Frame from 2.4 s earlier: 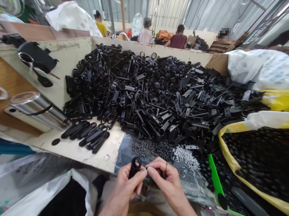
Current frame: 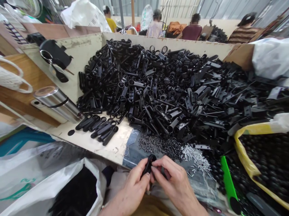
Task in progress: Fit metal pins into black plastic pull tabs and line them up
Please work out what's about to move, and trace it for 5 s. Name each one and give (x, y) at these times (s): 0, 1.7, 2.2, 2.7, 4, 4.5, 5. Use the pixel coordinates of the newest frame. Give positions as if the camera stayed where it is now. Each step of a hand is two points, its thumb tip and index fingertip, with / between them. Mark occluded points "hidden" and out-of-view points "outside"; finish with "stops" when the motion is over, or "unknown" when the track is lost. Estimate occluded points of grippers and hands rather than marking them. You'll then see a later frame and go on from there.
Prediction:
black plastic pull tab with ring end: (148, 166) (145, 163) (144, 160) (143, 157) (145, 155) (146, 155) (149, 155)
flat black plastic cover plate: hidden hidden hidden (193, 126) (149, 159) (150, 159) (152, 158)
left hand: (150, 173)/(149, 159) (147, 163)/(148, 161) unknown
right hand: (155, 166)/(153, 168) (159, 172)/(151, 164) (178, 157)/(176, 161) (191, 128)/(190, 134) (155, 175)/(150, 166) (155, 176)/(149, 167) (158, 175)/(153, 166)

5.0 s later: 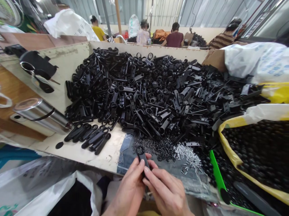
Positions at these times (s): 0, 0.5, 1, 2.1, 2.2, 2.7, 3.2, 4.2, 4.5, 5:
black plastic pull tab with ring end: (142, 160) (142, 161) (145, 167) (148, 167) (148, 167) (149, 168) (149, 172) (147, 167) (105, 144) (105, 140)
flat black plastic cover plate: (144, 162) (143, 163) (145, 170) (147, 171) (146, 171) (147, 171) (146, 175) (144, 172) (104, 146) (104, 142)
left hand: (143, 159)/(148, 156) (144, 159)/(148, 158) (144, 168)/(143, 156) (143, 178)/(141, 167) (143, 179)/(143, 166) (144, 178)/(143, 166) (145, 183)/(149, 170) unknown
right hand: (151, 179)/(145, 170) (151, 180)/(144, 170) (149, 171)/(149, 170) (146, 169)/(151, 176) (146, 171)/(147, 176) (144, 172)/(143, 170) (146, 176)/(142, 176) (144, 167)/(141, 165) (146, 154)/(141, 155) (135, 126)/(134, 125)

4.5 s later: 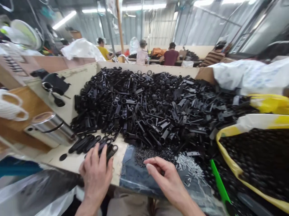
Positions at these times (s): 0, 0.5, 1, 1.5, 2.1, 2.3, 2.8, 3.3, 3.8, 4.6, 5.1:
black plastic pull tab with ring end: hidden hidden (154, 153) (147, 174) (148, 178) (151, 180) (152, 184) (160, 203) (146, 187) (145, 192) (148, 176)
small round black plastic cap: hidden hidden hidden hidden (180, 145) (158, 166) (157, 174) (163, 199) (150, 181) (149, 183) (151, 172)
left hand: (112, 155)/(110, 145) (110, 153)/(109, 141) (159, 153)/(155, 137) (155, 164)/(154, 160) (151, 167)/(156, 163) (155, 169)/(158, 166) (158, 185)/(165, 180) (163, 207)/(170, 207) (152, 190)/(151, 174) (152, 190)/(147, 182) (147, 175)/(149, 179)
right hand: (150, 163)/(146, 165) (138, 136)/(138, 134) (161, 144)/(156, 142) (173, 143)/(171, 142) (178, 147)/(176, 142) (165, 166)/(158, 162) (162, 171)/(157, 173) (167, 202)/(160, 190) (155, 180)/(149, 171) (152, 185)/(146, 176) (176, 179)/(172, 180)

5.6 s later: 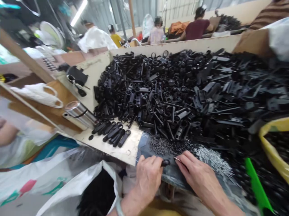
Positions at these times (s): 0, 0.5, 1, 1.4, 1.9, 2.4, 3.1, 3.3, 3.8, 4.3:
black plastic pull tab with ring end: (163, 163) (160, 163) (158, 160) (159, 159) (153, 161) (152, 160) (154, 164) (155, 165) (157, 169) (156, 166)
small round black plastic cap: (166, 163) (163, 163) (162, 159) (161, 157) (157, 158) (154, 154) (156, 157) stops
small metal pin: (177, 159) (177, 162) (177, 166) (169, 166) (167, 164) (164, 162) (165, 168) (165, 166) (164, 166) (159, 163)
left hand: (157, 162)/(161, 167) (155, 163)/(161, 164) (155, 159)/(158, 166) (155, 158)/(158, 164) (155, 161)/(156, 166) (165, 161)/(161, 166) (167, 166)/(163, 169) (166, 166)/(161, 168) (165, 179)/(166, 171) unknown
right hand: (178, 158)/(177, 164) (175, 164)/(173, 168) (180, 165)/(175, 167) (172, 166)/(169, 169) (176, 166)/(172, 168) (168, 163)/(166, 165) (167, 167)/(166, 169) (169, 169)/(165, 168) (169, 168)/(165, 166) (163, 165)/(162, 171)

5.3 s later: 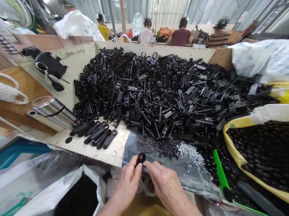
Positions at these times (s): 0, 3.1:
black plastic pull tab with ring end: (140, 161) (115, 167)
small round black plastic cap: (142, 157) (117, 157)
left hand: (144, 166)/(140, 157) (117, 159)/(121, 160)

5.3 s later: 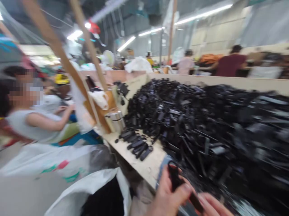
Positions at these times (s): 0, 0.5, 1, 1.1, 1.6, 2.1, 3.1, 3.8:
black plastic pull tab with ring end: (175, 178) (176, 178) (176, 178) (181, 180) (184, 182) (190, 187) (198, 199) (145, 152)
flat black plastic cover plate: hidden hidden (182, 191) (187, 192) (188, 189) (190, 191) (192, 201) (144, 154)
small round black plastic cap: (172, 166) (173, 165) (173, 165) (177, 167) (179, 168) (191, 176) (205, 198) hidden

